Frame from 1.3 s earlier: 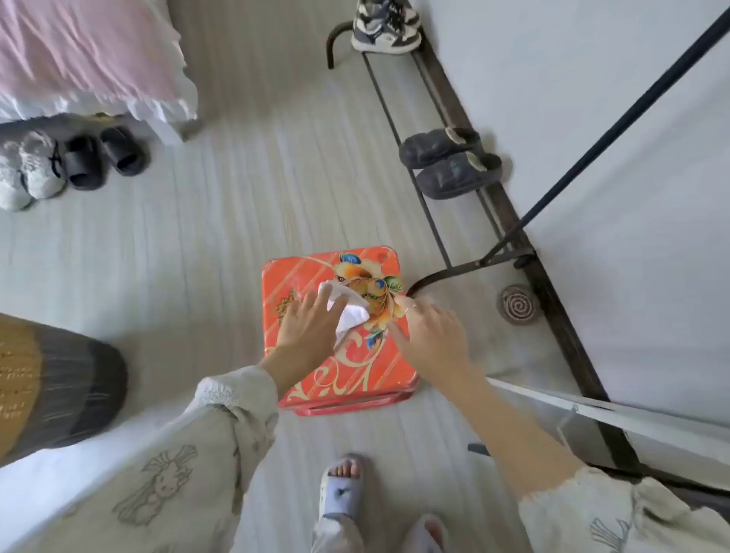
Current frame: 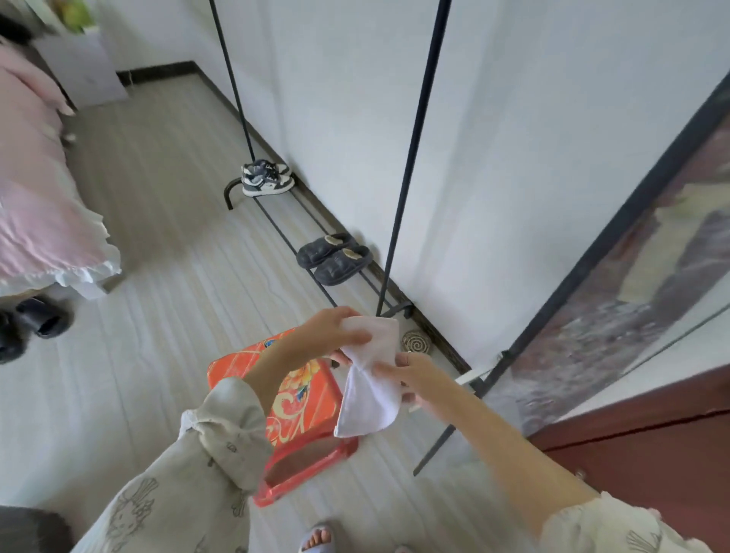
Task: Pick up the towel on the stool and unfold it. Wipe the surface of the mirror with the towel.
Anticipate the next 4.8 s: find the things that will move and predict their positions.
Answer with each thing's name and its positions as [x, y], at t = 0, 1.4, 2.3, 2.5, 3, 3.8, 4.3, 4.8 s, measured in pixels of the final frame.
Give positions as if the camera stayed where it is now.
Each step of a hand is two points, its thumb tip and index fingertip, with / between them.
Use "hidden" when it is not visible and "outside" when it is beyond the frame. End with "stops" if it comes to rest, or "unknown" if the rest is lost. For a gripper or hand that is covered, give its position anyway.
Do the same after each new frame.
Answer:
small white towel: [370, 376] [406, 325] [445, 303] [478, 260] [463, 300] [449, 294] [538, 264] [691, 262]
left hand: [368, 338]/[368, 328] [410, 236]/[409, 243] [373, 259]/[385, 271] [327, 284]/[333, 276] [468, 308]/[455, 292] [476, 241]/[494, 251] [511, 229]/[527, 204] [677, 214]/[720, 207]
right hand: [368, 374]/[372, 376] [451, 315]/[452, 308] [511, 234]/[510, 236] [537, 215]/[537, 210] [517, 218]/[531, 225] [473, 279]/[484, 212] [566, 244]/[558, 231] [711, 208]/[696, 203]

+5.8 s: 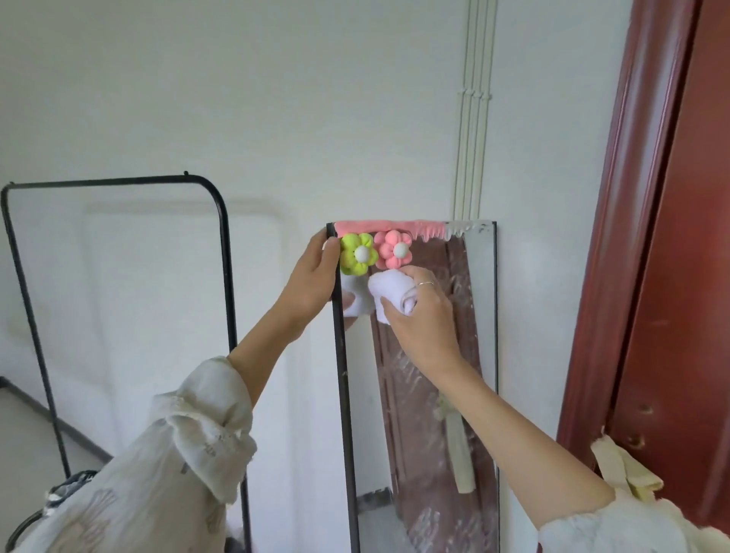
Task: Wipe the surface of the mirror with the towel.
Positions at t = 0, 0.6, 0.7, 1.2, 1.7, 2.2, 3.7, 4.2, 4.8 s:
small white towel: [392, 293] [381, 296] [370, 318] [399, 302] [408, 298] [366, 331] [407, 300] [449, 256] [441, 254]
left hand: [333, 234]/[354, 228] [340, 218]/[362, 218] [340, 217]/[360, 219] [338, 217]/[358, 219] [338, 217]/[358, 219] [336, 216]/[356, 219] [337, 210]/[352, 214] [337, 217]/[356, 222] [339, 217]/[358, 221]
right hand: [385, 293]/[399, 268] [388, 301]/[375, 275] [381, 324]/[363, 296] [390, 293]/[401, 292] [402, 286]/[412, 286] [374, 342]/[363, 311] [400, 303]/[409, 284] [446, 251]/[452, 243] [437, 249]/[447, 236]

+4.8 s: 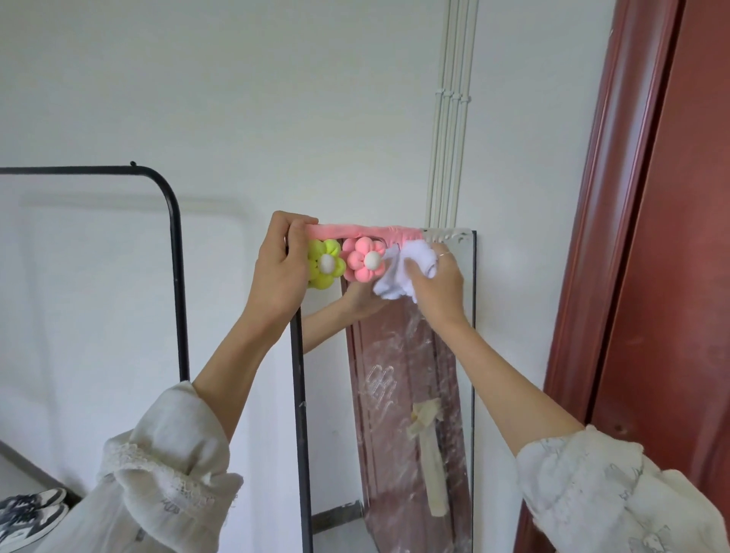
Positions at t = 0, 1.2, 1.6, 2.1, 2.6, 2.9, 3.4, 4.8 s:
small white towel: [415, 263] [481, 250] [471, 255] [437, 265] [479, 253] [472, 252] [481, 278] [447, 312]
left hand: [298, 219]/[319, 225] [373, 228]/[362, 236] [366, 225]/[358, 238] [368, 222]/[356, 239] [364, 231]/[360, 243] [364, 225]/[355, 242] [361, 221]/[350, 240] [359, 228]/[351, 241]
right hand: [412, 258]/[422, 244] [483, 251]/[489, 243] [461, 251]/[460, 252] [433, 268]/[428, 251] [482, 258]/[468, 254] [476, 257]/[468, 245] [476, 281]/[469, 277] [454, 324]/[445, 303]

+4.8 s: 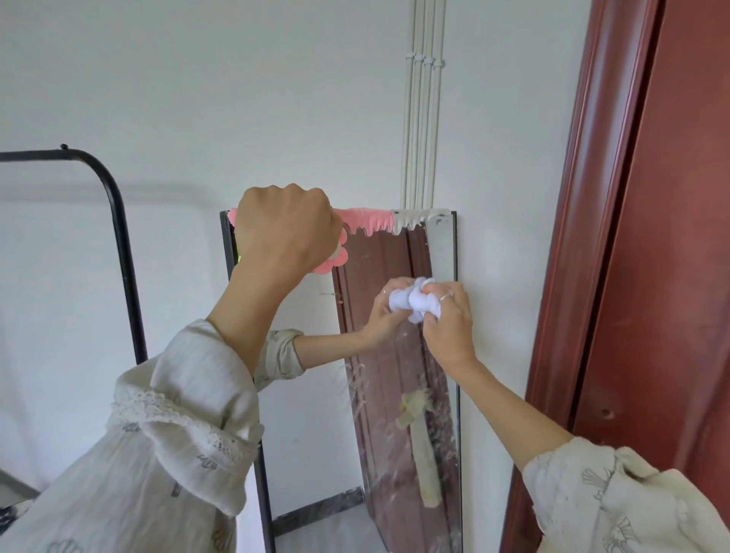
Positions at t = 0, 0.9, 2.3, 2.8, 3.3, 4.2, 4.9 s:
small white towel: [424, 302] [406, 280] [378, 256] [393, 279] [399, 329] [430, 287] [450, 316]
right hand: [432, 315]/[422, 292] [408, 290]/[405, 275] [383, 262]/[375, 236] [397, 285]/[382, 270] [419, 338]/[392, 325] [442, 296]/[429, 276] [464, 327]/[452, 308]

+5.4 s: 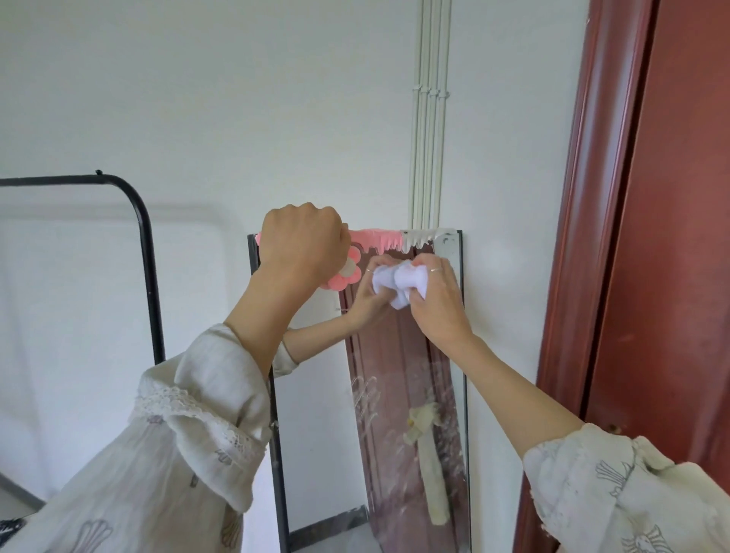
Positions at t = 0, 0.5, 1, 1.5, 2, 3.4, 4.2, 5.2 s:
small white towel: [411, 279] [374, 289] [339, 352] [368, 313] [349, 337] [319, 449] [323, 404] [352, 451]
left hand: [332, 216]/[319, 243] [296, 229]/[301, 248] [278, 233]/[290, 245] [254, 226]/[263, 208] [262, 231]/[282, 231] [262, 308]/[250, 343] [270, 328]/[268, 345] [269, 329]/[268, 352]
right hand: [412, 288]/[413, 260] [374, 296]/[369, 267] [368, 375]/[339, 336] [380, 324]/[367, 299] [354, 342]/[348, 304] [339, 469]/[302, 442] [334, 410]/[313, 386] [383, 467]/[348, 445]

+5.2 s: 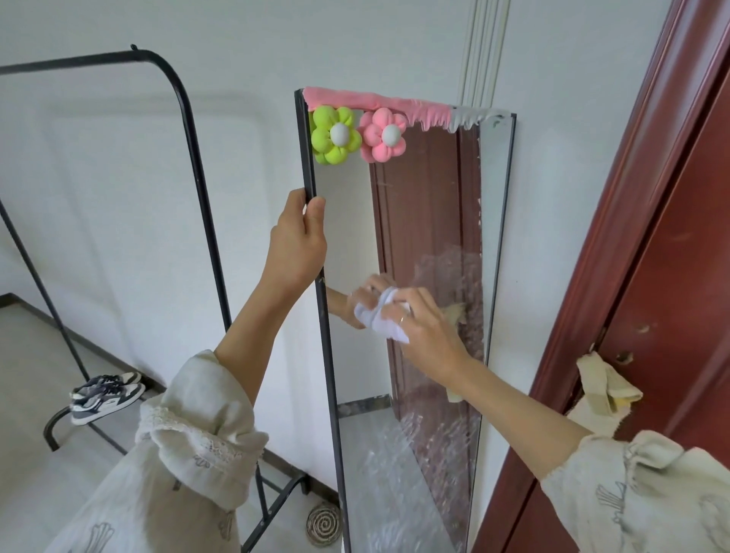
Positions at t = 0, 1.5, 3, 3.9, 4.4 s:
small white towel: [388, 320] [431, 325] [464, 307] [502, 272] [490, 306]
right hand: [414, 336]/[384, 314] [459, 351]/[433, 328] [469, 305]/[465, 299] [505, 269]/[526, 261] [495, 297]/[498, 303]

